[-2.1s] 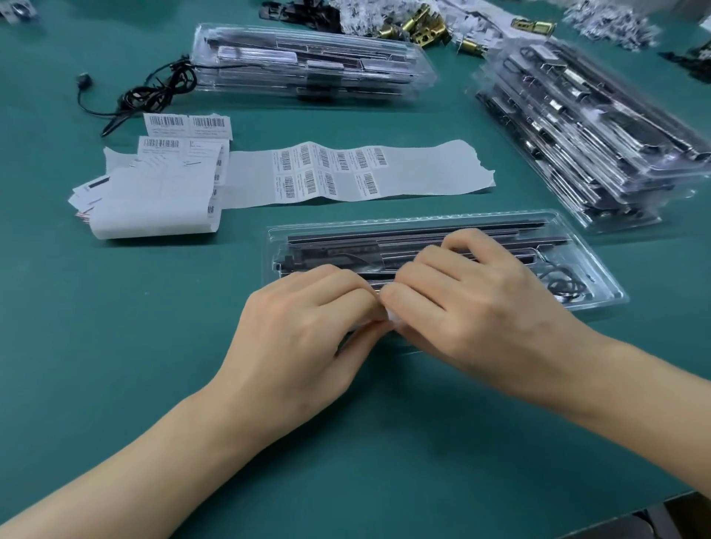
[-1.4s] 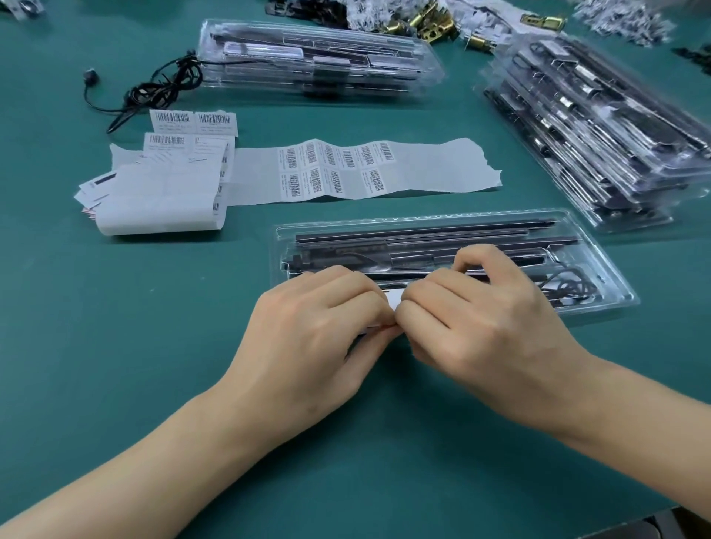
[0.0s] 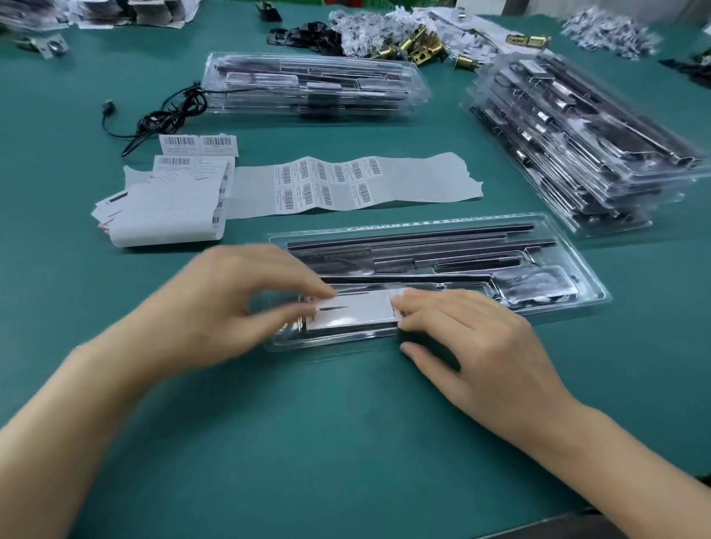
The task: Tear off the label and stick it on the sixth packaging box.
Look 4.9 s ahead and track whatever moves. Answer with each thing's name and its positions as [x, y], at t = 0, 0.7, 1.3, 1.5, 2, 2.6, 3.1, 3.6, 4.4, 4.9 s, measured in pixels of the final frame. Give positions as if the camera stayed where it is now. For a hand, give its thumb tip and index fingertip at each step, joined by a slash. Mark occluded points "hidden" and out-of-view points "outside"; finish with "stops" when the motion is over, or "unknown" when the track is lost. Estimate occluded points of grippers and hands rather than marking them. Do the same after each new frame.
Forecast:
clear plastic packaging box with black parts: [435, 278] [435, 279] [449, 249] [434, 282] [396, 311] [364, 333] stops
white backing strip of barcode labels: [322, 184] [322, 184] [322, 184] [322, 184] [322, 184] [322, 184] [335, 174] [335, 157] [338, 176] [336, 183]
small white barcode label: [372, 167] [372, 167] [372, 167] [372, 167] [372, 167] [372, 167] [372, 167] [372, 167] [343, 134] [285, 70]
small white paper card: [355, 309] [339, 311] [338, 254] [338, 232] [334, 271] [312, 277] hidden hidden hidden hidden
left hand: [318, 313]/[331, 302] [257, 327]/[294, 322] [277, 260]/[277, 245] [270, 228]/[264, 243] [247, 253]/[204, 278] [404, 176]/[378, 136] [368, 126]/[364, 98] [339, 99]/[338, 81] [337, 128]/[341, 130] [270, 54]/[270, 63]
right hand: [412, 337]/[408, 326] [385, 346]/[378, 316] [447, 204]/[445, 196] [394, 196]/[392, 194] [423, 259]/[424, 249] [456, 209]/[450, 211] [449, 117]/[473, 145] [378, 137]/[375, 130] [363, 151]/[363, 143] [412, 159]/[404, 177]

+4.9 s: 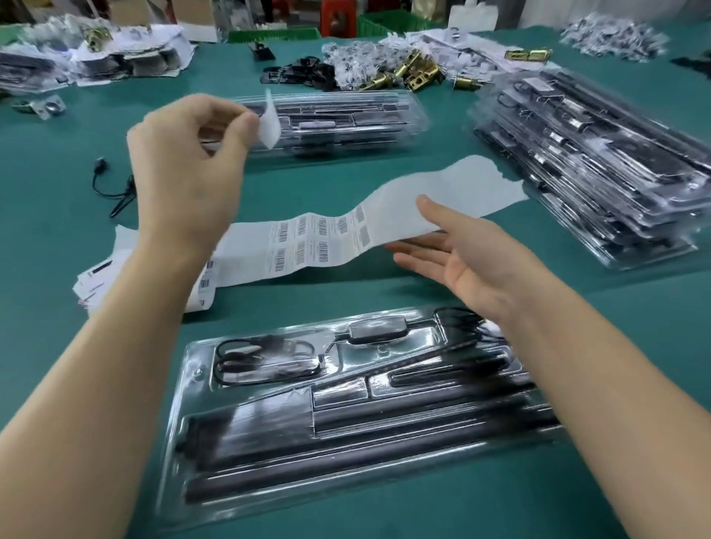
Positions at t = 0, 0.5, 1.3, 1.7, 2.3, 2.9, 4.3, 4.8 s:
clear plastic packaging box with black parts: [361, 406] [361, 406] [361, 406] [361, 406] [361, 406] [378, 413] [485, 195] [470, 168]
small white barcode label: [269, 122] [362, 199] [506, 317] [493, 318] [486, 319] [487, 324] [401, 44] [318, 118]
right hand: [416, 204]/[409, 222] [591, 233]/[550, 346] [504, 301]/[512, 323] [492, 299]/[512, 324] [491, 302]/[516, 323] [528, 360]/[504, 320] [606, 267]/[540, 251] [555, 230]/[531, 221]

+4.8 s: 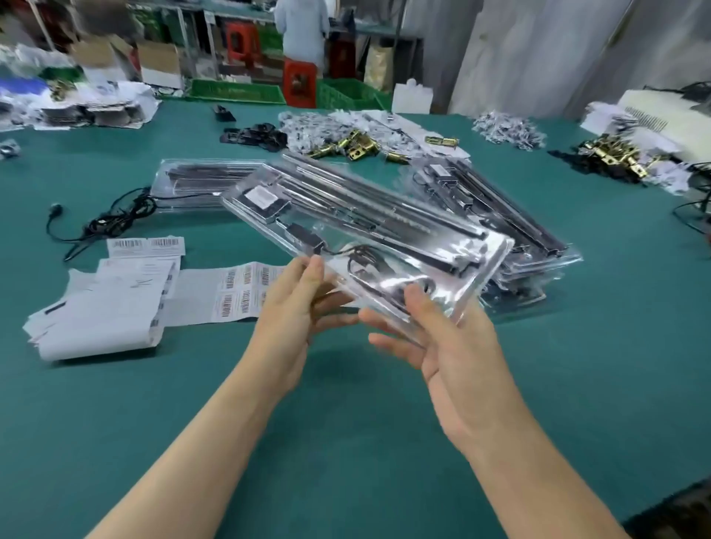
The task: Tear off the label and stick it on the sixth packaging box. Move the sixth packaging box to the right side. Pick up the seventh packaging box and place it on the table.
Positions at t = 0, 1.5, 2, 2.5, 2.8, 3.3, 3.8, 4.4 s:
clear plastic packaging box with black parts: [372, 239] [488, 202] [494, 204] stops
clear plastic packaging box with black parts: [228, 178] [228, 178] [228, 178] [228, 178] [305, 181] [280, 175] [424, 239] [396, 340]
small white barcode label: [261, 198] [440, 161] stops
black USB data cable: hidden hidden hidden hidden hidden [135, 180] [176, 238] [225, 319]
left hand: [321, 259]/[337, 268] [367, 325]/[373, 310] [275, 239]/[282, 241] [244, 184]/[239, 203] [243, 191]/[243, 198] [221, 163]/[216, 168] [269, 216]/[268, 236] [271, 355]/[222, 312]
right hand: [405, 290]/[398, 282] [523, 242]/[528, 258] [335, 276]/[334, 281] [311, 297]/[316, 300] [312, 295]/[317, 297] [314, 295]/[321, 299] [408, 247]/[379, 239] [442, 341]/[441, 343]

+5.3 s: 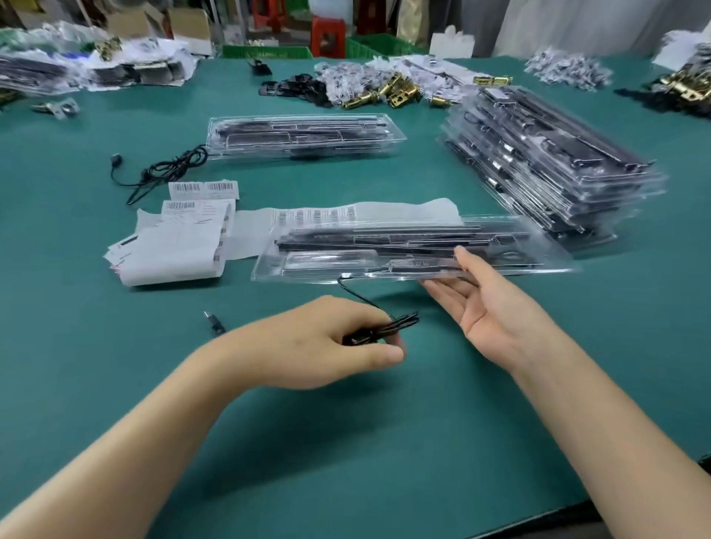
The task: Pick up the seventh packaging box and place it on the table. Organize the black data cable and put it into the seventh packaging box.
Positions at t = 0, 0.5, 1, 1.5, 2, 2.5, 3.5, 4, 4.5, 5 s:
black USB data cable: [378, 331] [390, 326] [366, 287] [374, 253] [327, 275] [312, 260] [328, 281] [337, 283] [322, 273] [345, 315]
left hand: [402, 352]/[398, 358] [374, 329]/[381, 320] [340, 267]/[357, 254] [327, 269]/[338, 255] [336, 265]/[344, 252] [306, 245]/[322, 250] [328, 270]/[341, 277] [338, 277]/[344, 281] [328, 263]/[325, 279] [339, 308]/[321, 323]
right hand: [450, 248]/[439, 257] [389, 302]/[385, 308] [377, 304]/[371, 306] [382, 269]/[366, 265] [338, 287]/[324, 293] [318, 365]/[313, 348] [352, 261]/[346, 257] [351, 278]/[353, 267] [356, 280]/[317, 309] [358, 298]/[339, 325]

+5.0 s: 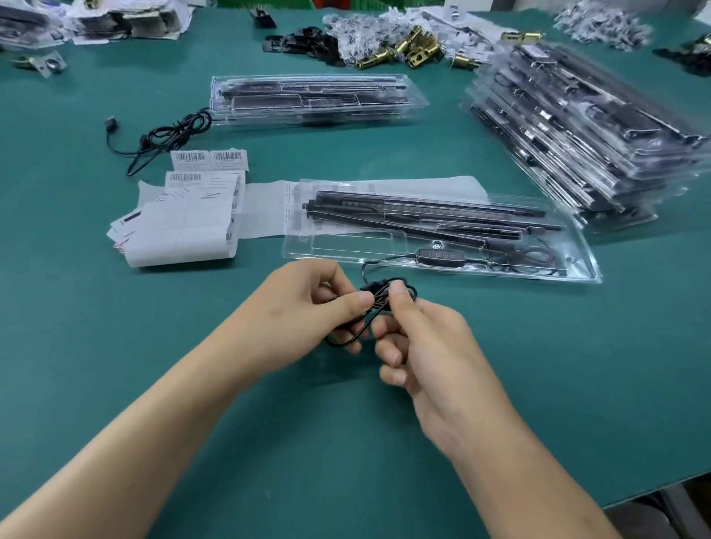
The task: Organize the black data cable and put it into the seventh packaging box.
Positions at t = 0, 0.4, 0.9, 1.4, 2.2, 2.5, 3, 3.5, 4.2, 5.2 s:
clear plastic packaging box with black parts: [437, 228] [437, 228] [439, 248] [450, 265] [444, 267] [442, 266] [434, 262] [431, 264] stops
black USB data cable: [375, 303] [397, 313] [458, 337] [418, 344] [410, 342] [410, 345] [416, 332] [420, 330] [420, 331] [416, 346]
left hand: [369, 296]/[349, 312] [376, 272]/[364, 259] [386, 297]/[376, 290] [405, 313]/[395, 319] [412, 308]/[401, 312] [412, 304]/[401, 308] [412, 297]/[400, 301] [415, 300]/[400, 306] [411, 303]/[397, 312] [410, 313]/[397, 320]
right hand: [389, 285]/[370, 315] [407, 285]/[399, 309] [452, 309]/[480, 340] [424, 320]/[437, 343] [416, 317]/[414, 341] [417, 320]/[415, 343] [420, 310]/[420, 330] [428, 315]/[412, 332] [431, 315]/[433, 328] [431, 311]/[458, 340]

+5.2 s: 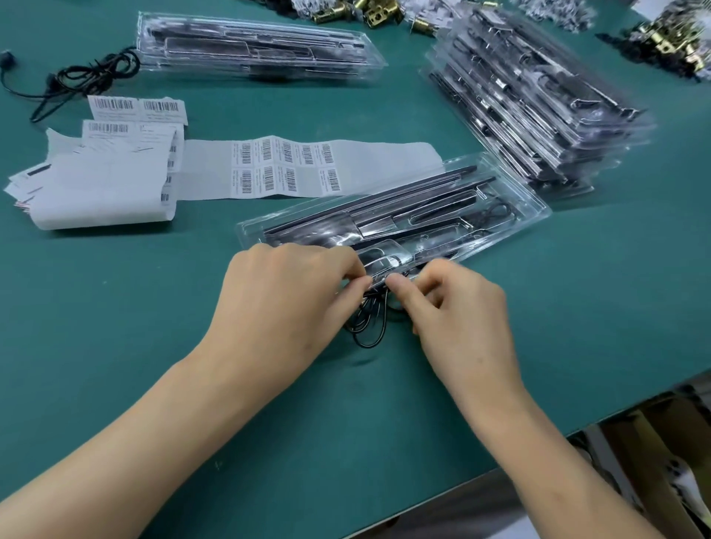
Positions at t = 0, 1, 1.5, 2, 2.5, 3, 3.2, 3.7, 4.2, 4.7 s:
left hand: [367, 275]/[353, 283] [369, 272]/[357, 284] [366, 269]/[354, 282] [366, 313]/[355, 280] [341, 294]/[329, 298] [335, 285]/[322, 294] [340, 280]/[325, 291] [343, 284]/[327, 290] stops
right hand: [388, 275]/[414, 303] [393, 305]/[373, 295] [378, 297]/[373, 292] [386, 292]/[374, 294] [390, 285]/[382, 288] [389, 275]/[380, 284] [386, 283]/[378, 284] [392, 285]/[377, 281] [387, 292]/[372, 289] [386, 283]/[379, 281]

